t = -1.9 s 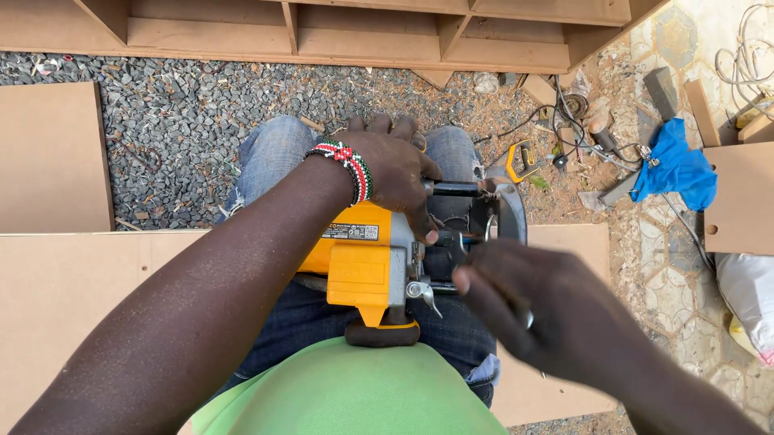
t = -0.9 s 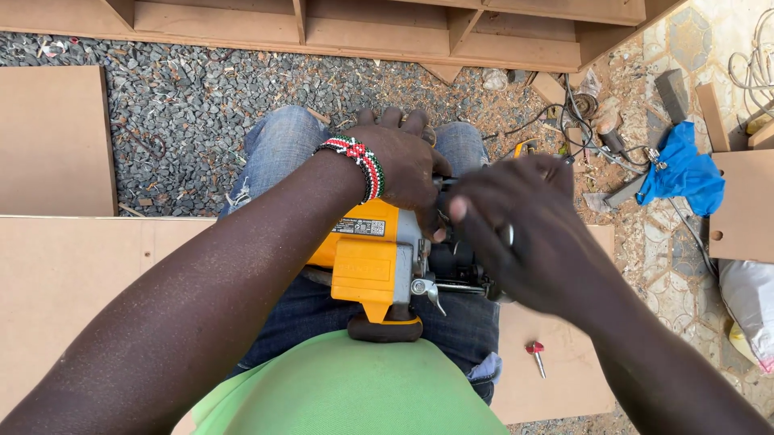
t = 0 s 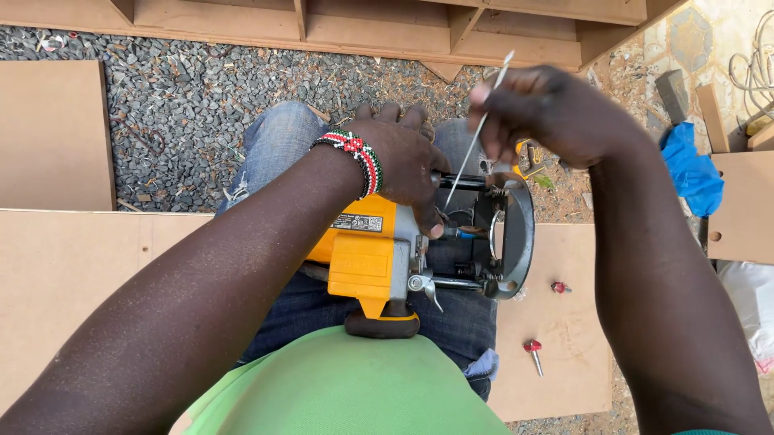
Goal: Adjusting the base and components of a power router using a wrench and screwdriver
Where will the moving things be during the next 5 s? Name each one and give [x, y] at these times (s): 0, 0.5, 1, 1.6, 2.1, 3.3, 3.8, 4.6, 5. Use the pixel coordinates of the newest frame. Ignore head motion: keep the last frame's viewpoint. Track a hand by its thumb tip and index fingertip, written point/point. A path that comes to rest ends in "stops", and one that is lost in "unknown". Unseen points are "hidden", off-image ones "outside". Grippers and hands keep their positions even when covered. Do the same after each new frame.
flat steel wrench: [476, 133] [471, 285] [476, 251] [457, 169] [453, 172] [510, 173] [466, 292] [471, 248] [471, 194]
left hand: [440, 240]/[459, 174] [438, 238]/[450, 181] [440, 214]/[450, 179] [448, 221]/[432, 174] [446, 220]/[424, 186] [444, 240]/[452, 173] [442, 238]/[450, 175] [429, 207]/[452, 176] [446, 205]/[436, 181]
right hand: [473, 100]/[475, 131] [476, 320]/[458, 300] [460, 260]/[460, 258] [449, 133]/[446, 162] [446, 132]/[438, 161] [514, 163]/[516, 176] [483, 314]/[457, 308] [451, 223]/[438, 161] [459, 184]/[456, 186]

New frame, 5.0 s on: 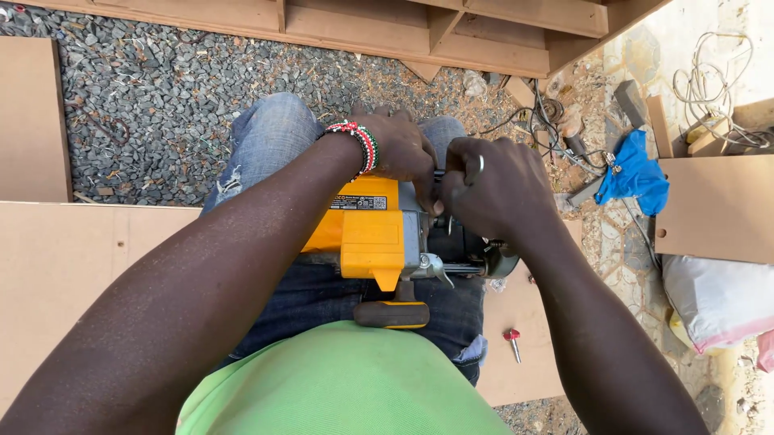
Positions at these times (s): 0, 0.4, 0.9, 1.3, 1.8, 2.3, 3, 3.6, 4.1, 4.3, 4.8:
yellow and grey plunge router: [399, 227] [403, 230] [404, 226] [400, 222] [398, 231] [399, 227] [391, 226] [385, 227] [346, 220] [352, 208] [361, 197]
flat steel wrench: [467, 187] [458, 178] [455, 177] [447, 205] [445, 213] [440, 202] [416, 149] [394, 165] [378, 176] [374, 175] [357, 173]
left hand: [444, 197]/[430, 175] [435, 211]/[430, 188] [447, 205]/[440, 170] [527, 144]/[495, 89] [499, 79]/[505, 84] [463, 79]/[479, 80] [441, 77]/[437, 94] [435, 100]/[421, 108] [401, 113]/[395, 114] [403, 105]/[389, 124] [373, 124]/[366, 127]
right hand: [457, 178]/[452, 179] [451, 163]/[435, 161] [435, 167]/[425, 162] [440, 168]/[440, 176] [437, 163]/[438, 163] [434, 146]/[457, 146] [427, 149]/[458, 130] [436, 149]/[463, 113] [580, 105]/[652, 45] outside outside

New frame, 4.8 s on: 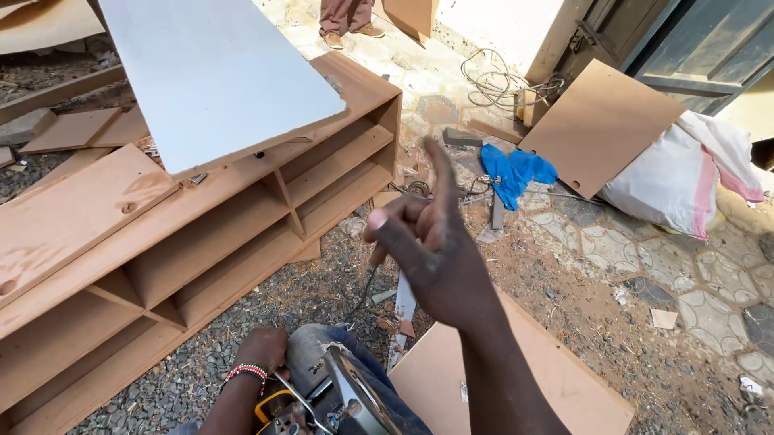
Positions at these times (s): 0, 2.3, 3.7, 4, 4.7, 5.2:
yellow and grey plunge router: [317, 413] [366, 377] hidden outside outside outside
flat steel wrench: [298, 398] [296, 371] hidden hidden outside outside
left hand: [280, 350]/[277, 356] [293, 331]/[297, 348] unknown
right hand: [369, 217]/[428, 139] [296, 401]/[322, 379] unknown

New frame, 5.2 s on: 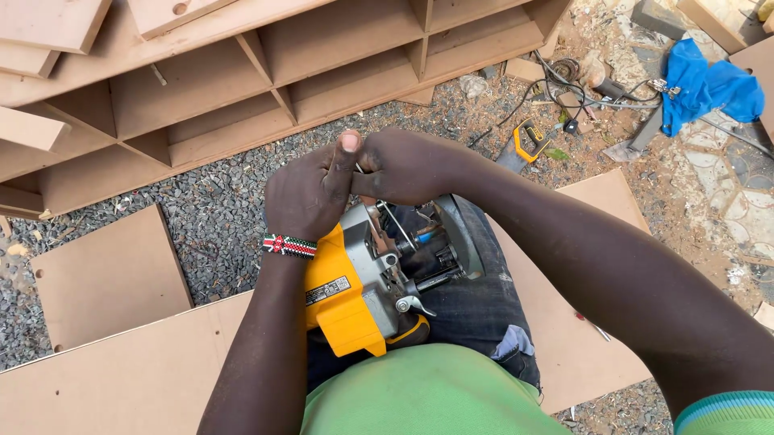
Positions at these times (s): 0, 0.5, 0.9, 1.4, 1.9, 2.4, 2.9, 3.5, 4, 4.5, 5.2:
flat steel wrench: [385, 208] [509, 155] [480, 215] hidden hidden hidden hidden hidden hidden [519, 187] [498, 189]
left hand: [349, 133]/[353, 175] [357, 145]/[334, 190] [398, 238]/[360, 159] [391, 260]/[367, 179] stops
right hand: [328, 173]/[360, 198] [514, 57]/[508, 151] [456, 227]/[436, 221] [441, 235]/[432, 235] [440, 238]/[431, 231] [444, 226]/[433, 231] [436, 224]/[441, 241] [432, 218]/[441, 245] [432, 218]/[444, 245] [512, 145]/[481, 181] [512, 191]/[497, 187]

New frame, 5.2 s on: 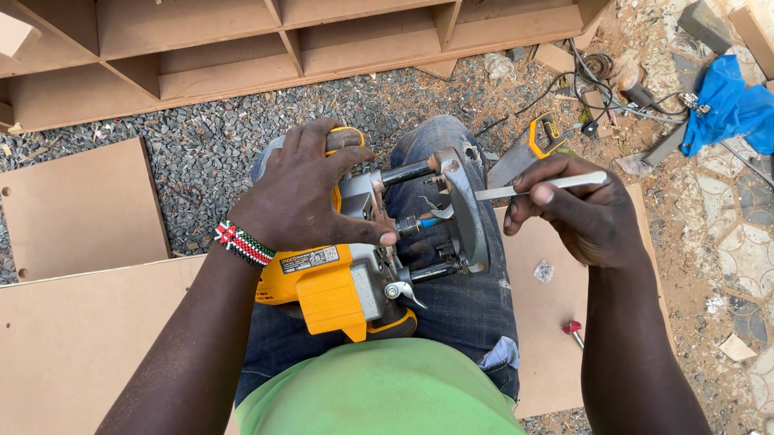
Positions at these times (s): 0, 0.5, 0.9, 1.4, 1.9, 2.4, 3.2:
flat steel wrench: [522, 190] [513, 180] [504, 185] [512, 187] [513, 186] [507, 174] [504, 177]
right hand: [539, 194]/[521, 187] [535, 155]/[513, 177] [518, 171]/[502, 184] [537, 167]/[514, 180] [534, 168]/[514, 180] [524, 155]/[513, 170] [521, 157]/[505, 174]

